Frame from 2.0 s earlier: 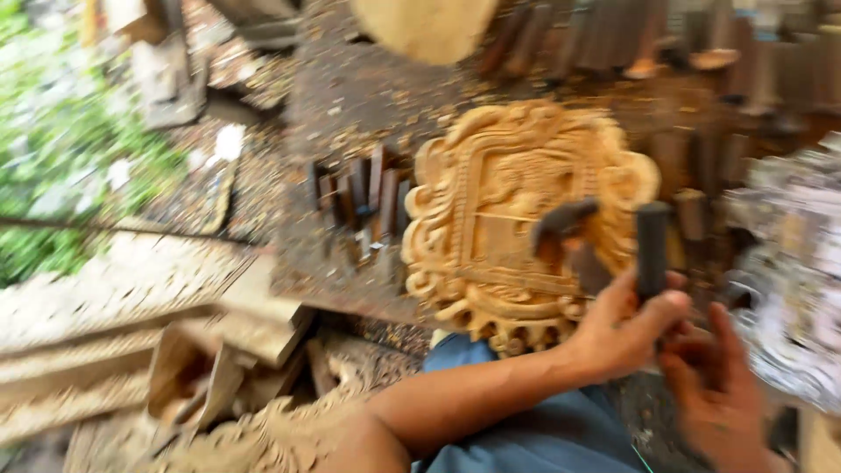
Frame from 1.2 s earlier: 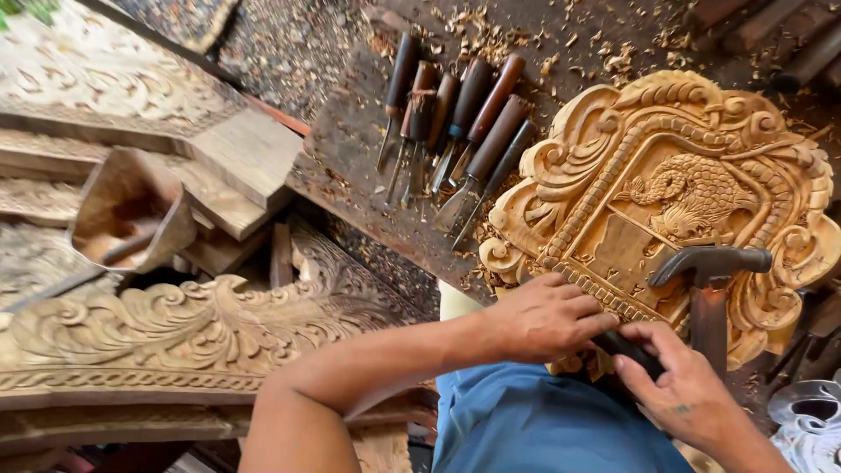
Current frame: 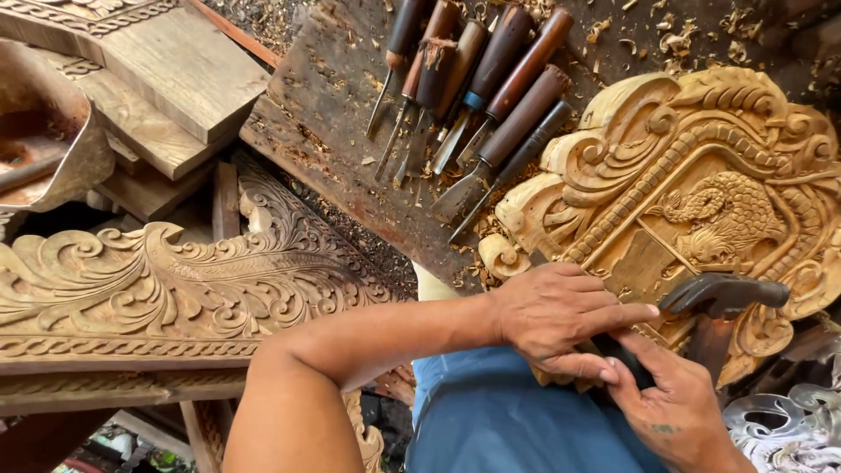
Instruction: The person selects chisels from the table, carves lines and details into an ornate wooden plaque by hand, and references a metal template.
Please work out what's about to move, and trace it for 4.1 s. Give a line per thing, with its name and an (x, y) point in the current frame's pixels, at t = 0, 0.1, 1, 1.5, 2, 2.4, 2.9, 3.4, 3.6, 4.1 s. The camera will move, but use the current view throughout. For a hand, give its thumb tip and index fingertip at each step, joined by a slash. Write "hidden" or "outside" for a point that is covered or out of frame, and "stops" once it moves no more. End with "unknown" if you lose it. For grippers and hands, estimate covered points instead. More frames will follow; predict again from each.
black-handled flat chisel: (606, 346) (607, 341) (597, 336) (587, 323) (603, 337) (605, 345) (596, 348) (593, 328) (587, 329) (588, 347)
left hand: (609, 372)/(654, 297) (618, 376)/(660, 299) (610, 364)/(645, 279) (614, 352)/(641, 270) (620, 364)/(646, 292) (607, 353)/(634, 290) (612, 357)/(628, 297) (622, 357)/(633, 298) (616, 358)/(627, 302) (608, 374)/(615, 334)
right hand: (610, 362)/(619, 327) (613, 360)/(621, 323) (599, 366)/(606, 326) (594, 351)/(600, 318) (605, 367)/(606, 336) (591, 364)/(591, 331) (585, 359)/(590, 326) (592, 355)/(598, 318) (586, 347)/(592, 312) (589, 374)/(598, 336)

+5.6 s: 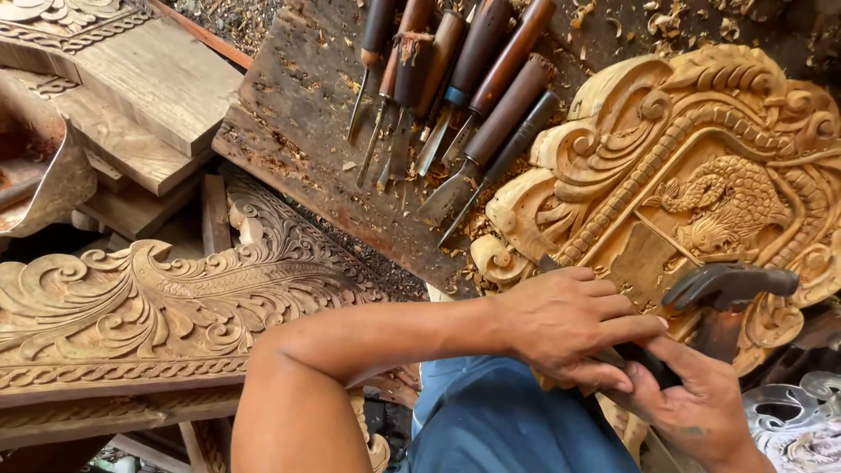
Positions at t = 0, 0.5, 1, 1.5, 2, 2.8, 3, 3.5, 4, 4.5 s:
black-handled flat chisel: (626, 352) (627, 339) (630, 345) (615, 338) (605, 337) (606, 363) (617, 350) (633, 338) (629, 330) (619, 329)
left hand: (625, 387)/(662, 321) (633, 382)/(655, 302) (630, 394)/(658, 309) (625, 396)/(641, 311) (618, 389)/(631, 311) (625, 397)/(643, 338) (625, 393)/(654, 325) (648, 366)/(658, 313) (651, 353)/(638, 305) (652, 360)/(632, 315)
right hand: (634, 371)/(631, 338) (631, 353)/(636, 322) (631, 365)/(636, 332) (615, 352)/(621, 318) (609, 356)/(615, 321) (607, 385)/(616, 349) (620, 370)/(622, 342) (637, 359)/(641, 321) (631, 351)/(630, 317) (626, 347)/(625, 319)

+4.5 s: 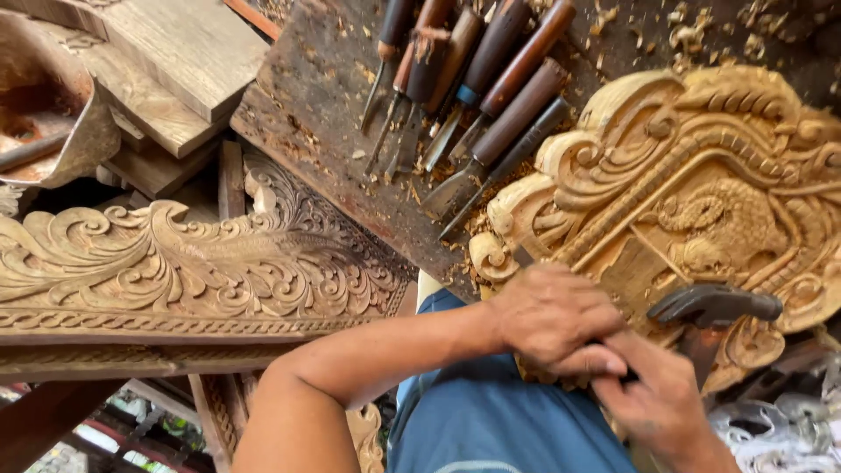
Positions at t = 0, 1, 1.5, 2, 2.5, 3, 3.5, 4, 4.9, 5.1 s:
black-handled flat chisel: (595, 344) (574, 347) (586, 384) (565, 386) (535, 369) (521, 414) (303, 229) (524, 135) stops
chisel with frayed, mushroomed wooden handle: (418, 99) (418, 99) (418, 99) (418, 99) (418, 99) (418, 99) (418, 99) (411, 120) (475, 191) (447, 184)
left hand: (620, 380)/(608, 333) (616, 382)/(580, 340) (594, 413)/(595, 362) (538, 398)/(597, 370) (525, 399)/(567, 353) (506, 414)/(543, 376) (411, 204)/(401, 175) (404, 157)/(394, 146) (486, 220)/(488, 206) (469, 221)/(457, 222)
right hand: (602, 362)/(604, 334) (586, 381)/(579, 368) (574, 404)/(578, 365) (542, 400)/(560, 358) (524, 404)/(553, 371) (534, 420)/(540, 381) (571, 297)/(589, 280) (585, 312)/(591, 306) (581, 256)/(590, 237) (497, 179)/(503, 124)

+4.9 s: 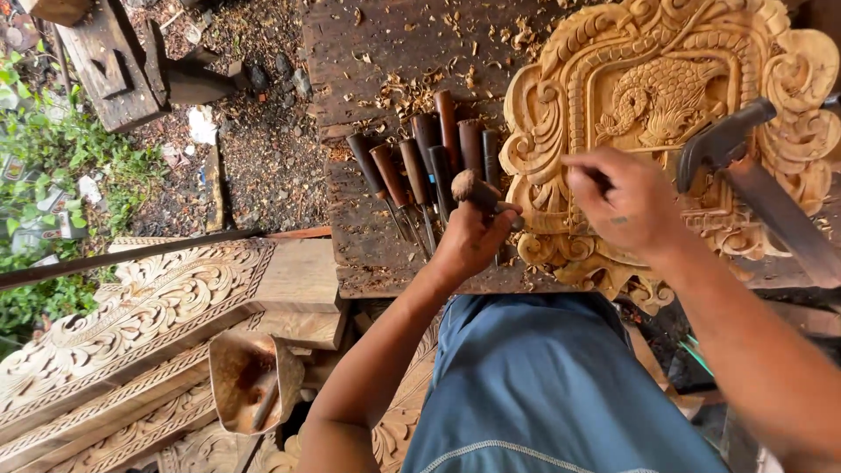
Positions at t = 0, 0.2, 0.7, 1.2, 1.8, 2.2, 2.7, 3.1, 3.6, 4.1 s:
chisel with frayed, mushroomed wooden handle: (489, 204) (473, 216) hidden hidden hidden hidden (563, 300) (559, 266) (465, 241) hidden
left hand: (510, 212)/(505, 204) (506, 224)/(501, 232) (493, 237)/(494, 223) (489, 240)/(494, 227) (484, 244)/(493, 232) (479, 279)/(488, 258) (567, 300)/(592, 281) (561, 284)/(575, 245) (494, 226)/(500, 221) (491, 242)/(488, 226)
right hand: (574, 176)/(569, 162) (471, 185)/(449, 163) (392, 231)/(399, 220) (408, 266)/(402, 248) (418, 280)/(381, 269) (591, 193)/(562, 167) (584, 314)/(594, 258) (578, 276)/(582, 205) (560, 215)/(544, 154) (476, 267)/(441, 242)

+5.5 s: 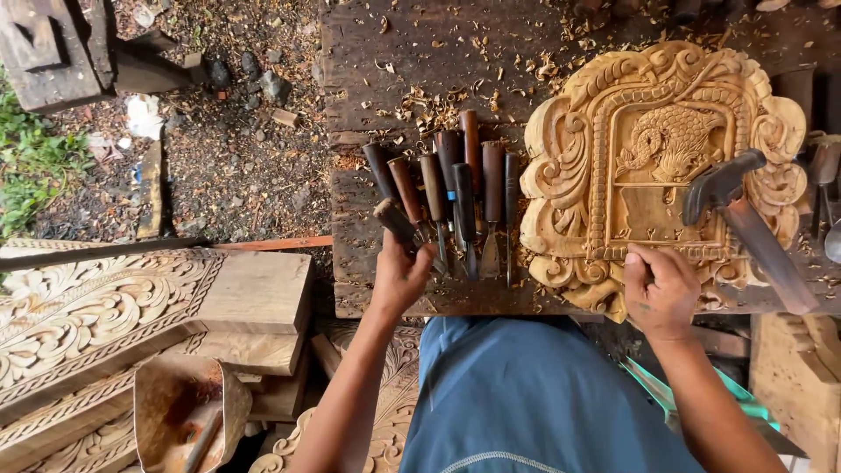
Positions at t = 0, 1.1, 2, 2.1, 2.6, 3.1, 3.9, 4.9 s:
black-handled flat chisel: (467, 219) (467, 219) (549, 155) (555, 156) (571, 166) (565, 170) (566, 168) (571, 188)
chisel with frayed, mushroomed wooden handle: (409, 235) (456, 224) (457, 164) stops
left hand: (430, 245)/(414, 229) (468, 251)/(459, 249) (542, 208)/(544, 186) (546, 208)/(549, 187) (566, 219)/(568, 196) (552, 208)/(558, 179) (549, 208)/(555, 181) (545, 213)/(548, 187)
right hand: (632, 254)/(632, 245) (634, 262)/(633, 252) (538, 125)/(569, 40) (541, 117)/(578, 27) (574, 118)/(560, 82) (575, 75)/(578, 40) (561, 41)/(560, 75) (592, 110)/(601, 140)

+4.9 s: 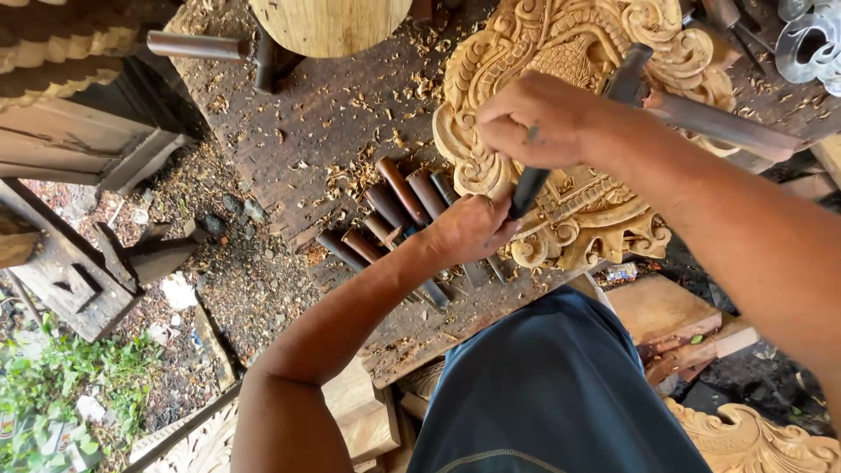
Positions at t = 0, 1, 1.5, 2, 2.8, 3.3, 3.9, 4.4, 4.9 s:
black-handled flat chisel: (526, 194) (511, 159) (539, 197) (547, 207) hidden hidden hidden (579, 290) (586, 221)
left hand: (518, 222)/(509, 198) (522, 205)/(513, 195) (536, 223)/(528, 207) (537, 227)/(525, 213) (549, 228)/(556, 211) (527, 227)/(537, 215) (500, 196)/(506, 189) (537, 290)/(553, 261) (589, 238)/(564, 205)
right hand: (496, 134)/(518, 153) (577, 50)/(536, 55) (497, 114)/(467, 102) (504, 140)/(458, 130) (464, 238)/(431, 223) (437, 240)/(422, 204) (416, 252)/(386, 228) (635, 254)/(597, 248) (608, 227)/(588, 205)

